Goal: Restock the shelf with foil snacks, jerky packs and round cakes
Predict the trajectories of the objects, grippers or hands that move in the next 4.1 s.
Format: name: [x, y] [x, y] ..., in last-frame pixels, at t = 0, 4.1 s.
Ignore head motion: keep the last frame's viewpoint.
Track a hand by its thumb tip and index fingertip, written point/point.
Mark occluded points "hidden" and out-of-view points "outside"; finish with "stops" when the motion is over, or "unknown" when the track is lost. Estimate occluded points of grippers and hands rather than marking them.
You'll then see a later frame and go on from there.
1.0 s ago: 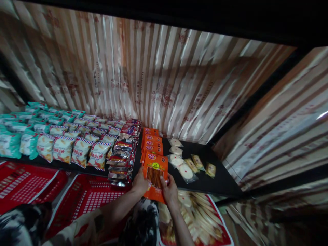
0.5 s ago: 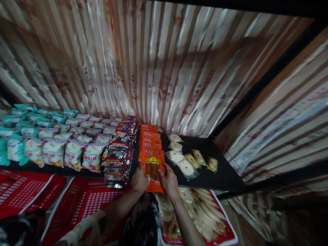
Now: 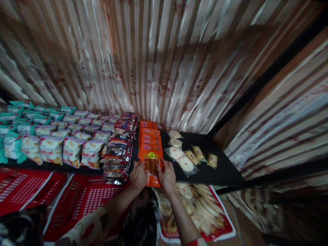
left hand: [145, 171]/[144, 163] [162, 174]/[170, 171]

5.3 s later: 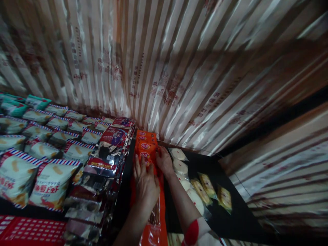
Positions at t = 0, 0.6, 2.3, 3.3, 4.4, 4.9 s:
right hand: [158, 153]/[157, 146] [154, 153]/[151, 150] unknown

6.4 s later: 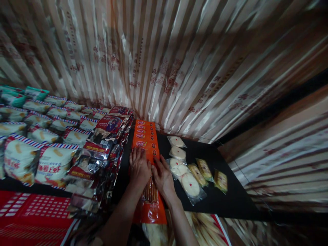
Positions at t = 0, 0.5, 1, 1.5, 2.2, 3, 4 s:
right hand: [153, 165]/[154, 158] [155, 163]/[154, 154] [158, 159]/[155, 149] [156, 176]/[155, 167] [159, 163]/[155, 155] [149, 152]/[148, 147] unknown

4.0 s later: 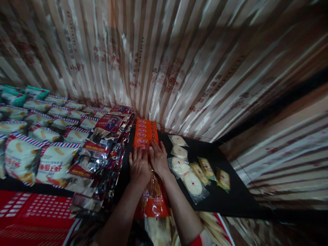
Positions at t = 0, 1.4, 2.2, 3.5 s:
left hand: [148, 162]/[146, 150] [150, 163]/[151, 153] [152, 166]/[153, 157] [144, 164]/[139, 152]

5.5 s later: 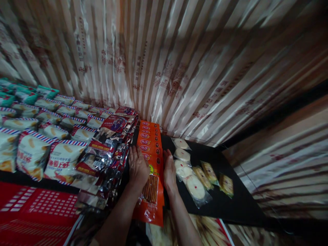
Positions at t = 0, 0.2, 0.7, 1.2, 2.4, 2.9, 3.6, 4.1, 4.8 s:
orange jerky pack: [150, 189] [149, 190] [148, 190] [146, 189] [140, 186] stops
left hand: [143, 160]/[138, 148] [150, 166]/[151, 151] [160, 172]/[158, 157] [159, 173]/[156, 158] [154, 171]/[151, 157] [155, 171]/[151, 156] [149, 169]/[149, 155] stops
right hand: [171, 157]/[168, 150] [174, 154]/[169, 148] [176, 147]/[170, 141] [174, 145]/[169, 141] [165, 144]/[163, 139] [167, 143]/[163, 140] [166, 163]/[163, 158] [161, 168]/[156, 161] [159, 168]/[156, 160]

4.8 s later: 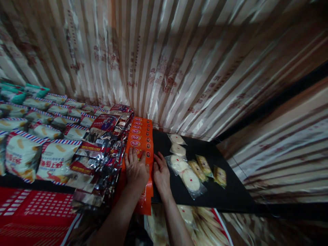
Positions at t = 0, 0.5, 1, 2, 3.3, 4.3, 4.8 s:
right hand: [156, 163]/[152, 156] [157, 160]/[154, 152] [155, 153]/[150, 149] [150, 155]/[151, 153] [154, 150]/[153, 151] [155, 152]/[156, 148] [156, 152]/[156, 148]

